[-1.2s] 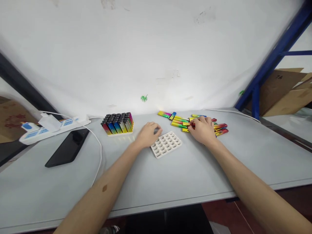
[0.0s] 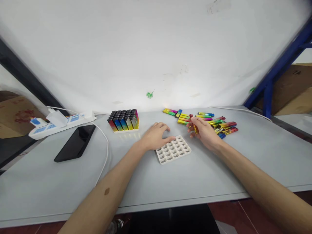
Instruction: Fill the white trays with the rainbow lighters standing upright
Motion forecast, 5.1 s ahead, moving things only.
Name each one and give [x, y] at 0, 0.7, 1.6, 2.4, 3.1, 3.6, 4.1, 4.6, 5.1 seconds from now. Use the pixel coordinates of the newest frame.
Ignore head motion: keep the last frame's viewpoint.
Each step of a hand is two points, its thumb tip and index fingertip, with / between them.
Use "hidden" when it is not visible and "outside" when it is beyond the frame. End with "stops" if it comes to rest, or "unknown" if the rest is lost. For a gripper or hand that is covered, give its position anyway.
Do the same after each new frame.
white plastic tray with slots: [173, 150] [178, 153] [177, 153] [178, 149] stops
red and gold lighter: [194, 123] [196, 125] [197, 127] [189, 127] [164, 135] stops
silver and gold lighter: hidden hidden hidden hidden hidden hidden [185, 129] [184, 130] [191, 123]
left hand: [175, 138]/[170, 133] [180, 140]/[175, 136] [165, 131]/[162, 128] [174, 139]/[170, 130] [164, 135]/[165, 133] [165, 134]/[168, 131] stops
right hand: [190, 118]/[190, 122] [197, 113]/[193, 127] [194, 116]/[195, 129] [187, 122]/[188, 126] [163, 136]/[164, 134] [183, 124]/[182, 128] [189, 130]/[180, 127] [188, 133]/[191, 132] [188, 115]/[186, 117]

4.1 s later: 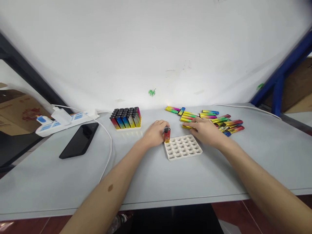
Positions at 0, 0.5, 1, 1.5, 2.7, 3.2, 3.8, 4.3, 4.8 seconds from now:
silver and gold lighter: [188, 127] [187, 128] [195, 120] [197, 124] [193, 126] [196, 122] [195, 122] [194, 124] [187, 126]
right hand: [192, 128]/[183, 125] [190, 131]/[194, 130] [191, 113]/[188, 114] [195, 109]/[195, 126] [196, 108]/[189, 126] [193, 113]/[195, 126] [193, 111]/[194, 127] [190, 120]/[193, 128] [187, 116]/[183, 124]

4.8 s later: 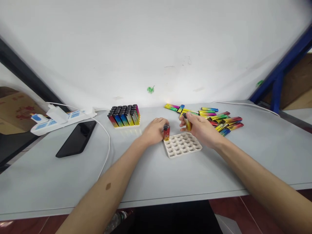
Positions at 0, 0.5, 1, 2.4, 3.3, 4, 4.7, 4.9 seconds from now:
silver and gold lighter: [187, 123] [178, 128] [176, 131] [173, 129] [176, 130] [174, 130] stops
green and gold lighter: hidden hidden hidden hidden hidden [178, 115] [194, 117] [192, 116]
left hand: [167, 131]/[170, 127] [167, 131]/[170, 127] [168, 131]/[170, 127] [173, 135]/[171, 132] [174, 136]/[170, 135] [173, 134]/[170, 134] stops
right hand: [187, 113]/[183, 121] [180, 124]/[181, 121] [176, 126]/[176, 123] [173, 129]/[172, 124] [173, 115]/[170, 109] [179, 118]/[180, 114] [197, 103]/[191, 118] [191, 107]/[190, 121]

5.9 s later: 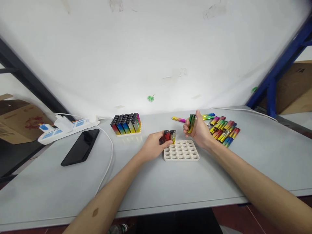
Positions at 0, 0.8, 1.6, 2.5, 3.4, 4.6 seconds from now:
green and gold lighter: [192, 124] [191, 124] [190, 124] [175, 135] [174, 135] [174, 138]
right hand: [197, 109]/[189, 124] [190, 117]/[190, 127] [189, 118]/[189, 127] [174, 134]/[174, 132] [173, 135]/[175, 132] [183, 126]/[182, 126]

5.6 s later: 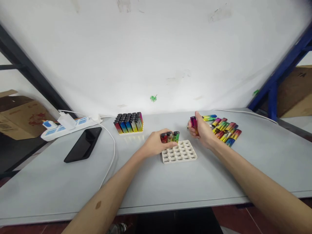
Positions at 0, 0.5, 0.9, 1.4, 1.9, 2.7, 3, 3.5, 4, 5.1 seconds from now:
magenta and gold lighter: [194, 124] [193, 124] [192, 124] [193, 124] [189, 123] [185, 133] stops
left hand: [178, 144]/[174, 138] [188, 124]/[183, 129] [183, 124]/[178, 128] [182, 124]/[179, 128] [181, 125]/[179, 131] [185, 126]/[179, 134] [189, 130]/[183, 132] [188, 137]/[186, 132] [187, 140]/[182, 133] [185, 136]/[185, 135]
right hand: [194, 111]/[191, 126] [191, 119]/[194, 128] [192, 115]/[191, 128] [191, 119]/[193, 127] [185, 119]/[182, 121] [182, 135]/[186, 131] [184, 139]/[187, 136] [182, 144]/[184, 140] [182, 139]/[186, 138] [182, 148]/[185, 141]

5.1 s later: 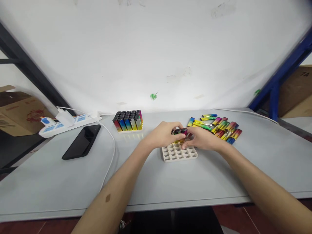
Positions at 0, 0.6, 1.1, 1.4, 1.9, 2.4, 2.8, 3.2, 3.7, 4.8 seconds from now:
red and gold lighter: hidden [194, 127] [194, 127] [197, 126] [198, 125] [201, 118] [193, 115] [200, 121] [198, 121] [199, 125]
right hand: [181, 147]/[185, 140] [188, 128]/[190, 125] [188, 128]/[191, 124] [196, 128]/[195, 125] [194, 129]/[198, 131] [200, 120]/[198, 114] [199, 113]/[197, 112] [201, 110]/[195, 113] [200, 110]/[193, 121] [196, 116]/[198, 128]

